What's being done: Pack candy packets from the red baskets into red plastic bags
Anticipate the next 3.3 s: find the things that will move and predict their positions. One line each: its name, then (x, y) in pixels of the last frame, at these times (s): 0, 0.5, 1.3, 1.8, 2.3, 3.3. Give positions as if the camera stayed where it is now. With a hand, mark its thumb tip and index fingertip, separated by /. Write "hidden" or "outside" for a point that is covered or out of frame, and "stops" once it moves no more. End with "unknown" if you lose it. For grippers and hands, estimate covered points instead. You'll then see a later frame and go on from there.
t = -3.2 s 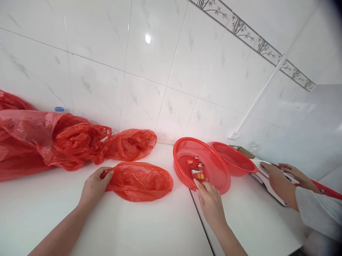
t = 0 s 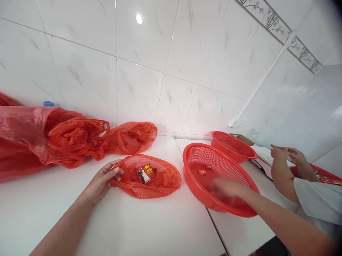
small red candy packets: (205, 170) (191, 170) (167, 170) (157, 174) stops
left hand: (120, 169)/(122, 161) (120, 169)/(123, 161) (120, 170)/(123, 162) (121, 171)/(124, 162) (120, 167)/(121, 159) (104, 162)/(105, 153)

